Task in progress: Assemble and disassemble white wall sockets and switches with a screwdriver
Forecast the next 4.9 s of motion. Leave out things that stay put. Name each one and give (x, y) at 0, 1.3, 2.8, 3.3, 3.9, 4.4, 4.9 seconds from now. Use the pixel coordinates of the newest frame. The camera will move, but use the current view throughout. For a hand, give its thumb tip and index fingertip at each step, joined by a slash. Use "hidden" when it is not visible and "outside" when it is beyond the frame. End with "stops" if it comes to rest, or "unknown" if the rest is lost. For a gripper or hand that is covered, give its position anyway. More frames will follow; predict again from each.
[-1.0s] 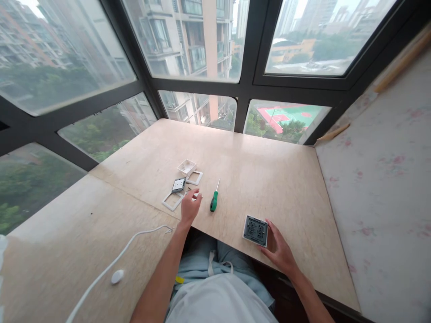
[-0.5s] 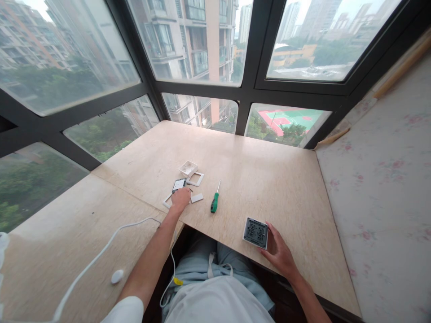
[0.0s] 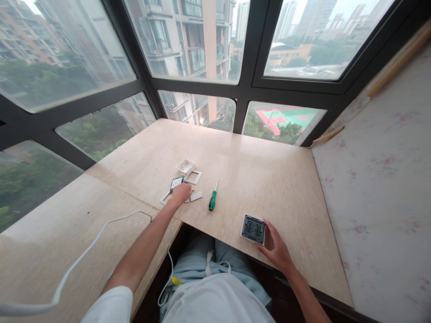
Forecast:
small metal screw: hidden (221, 209) (249, 217) hidden hidden hidden hidden
left hand: (191, 190)/(190, 193) (220, 213)/(219, 214) (244, 220)/(251, 219) (244, 223)/(251, 223) (245, 224)/(246, 229) (246, 225)/(249, 226) (246, 225)/(249, 226)
right hand: (259, 242)/(266, 220) (258, 243)/(267, 219) (250, 237)/(255, 217) stops

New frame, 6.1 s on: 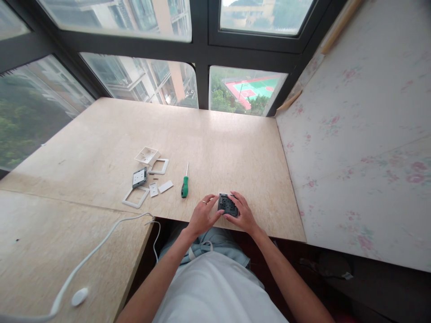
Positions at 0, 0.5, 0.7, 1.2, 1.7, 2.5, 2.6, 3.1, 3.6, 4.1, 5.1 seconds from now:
green-handled screwdriver: (185, 183) (185, 183) (185, 183) (185, 183) (185, 183) (185, 183) (185, 182) (191, 174) (242, 189) (271, 206) (251, 199)
left hand: (222, 211)/(220, 196) (224, 214)/(225, 196) (224, 214)/(225, 197) (224, 214)/(226, 197) (225, 214)/(226, 197) (223, 213)/(225, 198) (222, 213)/(225, 198) (224, 214)/(226, 199) (225, 213)/(225, 197) (232, 221)/(230, 191) (232, 219)/(234, 197)

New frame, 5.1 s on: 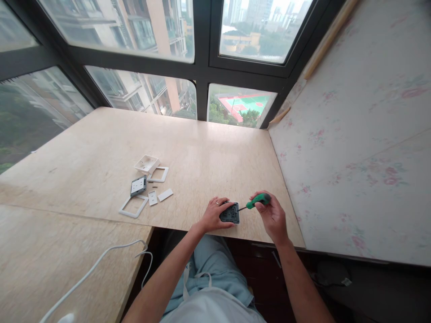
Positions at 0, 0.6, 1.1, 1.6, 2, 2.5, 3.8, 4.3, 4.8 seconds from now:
right hand: (257, 203)/(256, 196) (255, 204)/(254, 196) (244, 208)/(251, 194) (252, 206)/(249, 192) (250, 205)/(250, 196) (251, 207)/(245, 190) (251, 207)/(246, 192) (248, 203)/(247, 194) (247, 203)/(252, 195)

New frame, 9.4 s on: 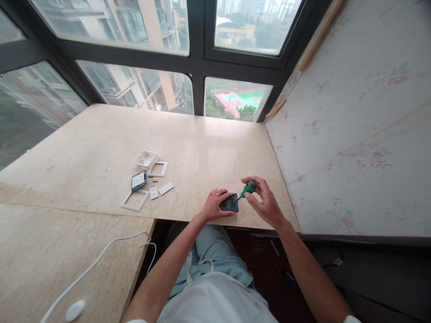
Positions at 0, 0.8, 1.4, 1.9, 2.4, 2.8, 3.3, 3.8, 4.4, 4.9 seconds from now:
green-handled screwdriver: (246, 191) (248, 194) (247, 191) (248, 194) (249, 191) (249, 192) (247, 192) (247, 192) (249, 193) (260, 191)
left hand: (234, 215)/(233, 194) (234, 215)/(234, 194) (234, 215)/(234, 194) (234, 215)/(233, 194) (234, 215)/(233, 194) (234, 215)/(233, 194) (234, 215)/(234, 194) (234, 215)/(233, 194) (234, 215)/(234, 194) (233, 218)/(226, 184)
right hand: (246, 193)/(247, 179) (248, 193)/(246, 180) (245, 194)/(245, 185) (250, 196)/(246, 190) (247, 187)/(251, 183) (249, 191)/(245, 180) (245, 189)/(247, 182) (243, 187)/(252, 187) (246, 189)/(250, 187) (262, 184)/(265, 181)

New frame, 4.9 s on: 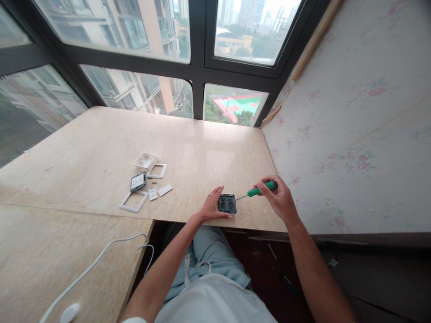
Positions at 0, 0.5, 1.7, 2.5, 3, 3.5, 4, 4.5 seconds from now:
green-handled screwdriver: (257, 191) (258, 196) (245, 193) (212, 189) (212, 190) (211, 187) stops
left hand: (231, 219)/(224, 186) (222, 215)/(222, 193) (219, 199)/(216, 184) (215, 193)/(208, 182) (215, 193)/(208, 183) (214, 188)/(206, 181) (214, 188)/(207, 181) (216, 190)/(209, 181)
right hand: (259, 185)/(261, 182) (261, 188)/(263, 186) (238, 196)/(243, 189) (222, 216)/(225, 188) (220, 215)/(221, 196) stops

